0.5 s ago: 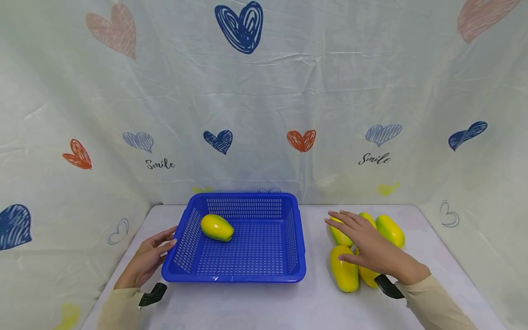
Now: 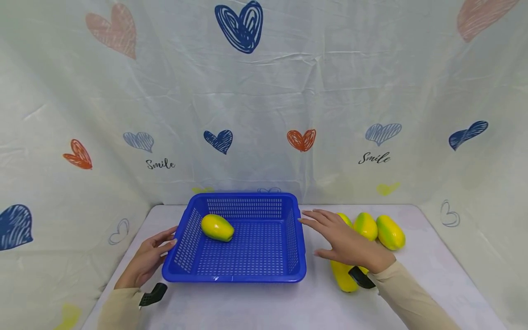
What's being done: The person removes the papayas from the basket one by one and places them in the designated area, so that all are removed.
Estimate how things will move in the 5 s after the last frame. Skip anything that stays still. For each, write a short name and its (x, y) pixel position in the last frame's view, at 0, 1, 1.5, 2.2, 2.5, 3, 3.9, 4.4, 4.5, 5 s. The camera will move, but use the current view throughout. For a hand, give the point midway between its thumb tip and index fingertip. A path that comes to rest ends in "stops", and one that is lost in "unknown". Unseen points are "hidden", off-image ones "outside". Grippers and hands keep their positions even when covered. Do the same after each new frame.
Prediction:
yellow-green papaya: (218, 228) (218, 228) (218, 228) (218, 228) (218, 228) (218, 228) (219, 231) (223, 232) (224, 233) (227, 238)
right hand: (305, 239) (252, 233) (240, 231) (227, 231) (224, 231) (216, 233) (215, 236) (217, 236) (217, 238) (220, 242)

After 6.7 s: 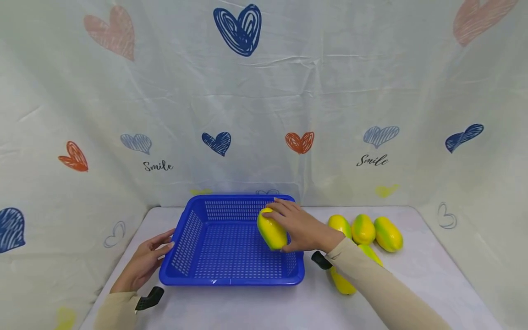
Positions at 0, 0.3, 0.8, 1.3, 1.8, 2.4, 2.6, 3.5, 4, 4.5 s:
yellow-green papaya: (272, 229) (284, 229) (306, 231) (338, 238) (366, 246) (394, 256) (398, 261) (400, 270) stops
right hand: (268, 235) (280, 236) (305, 238) (337, 247) (366, 256) (395, 264) (400, 268) (402, 279) stops

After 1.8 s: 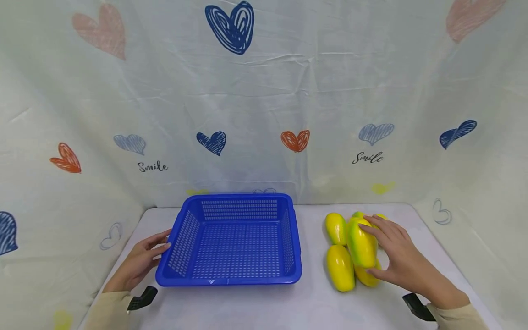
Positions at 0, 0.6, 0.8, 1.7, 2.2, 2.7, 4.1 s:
yellow-green papaya: (362, 243) (390, 252) (394, 257) (397, 266) stops
right hand: (362, 252) (391, 260) (396, 264) (399, 274) (396, 274) (395, 273) (392, 268)

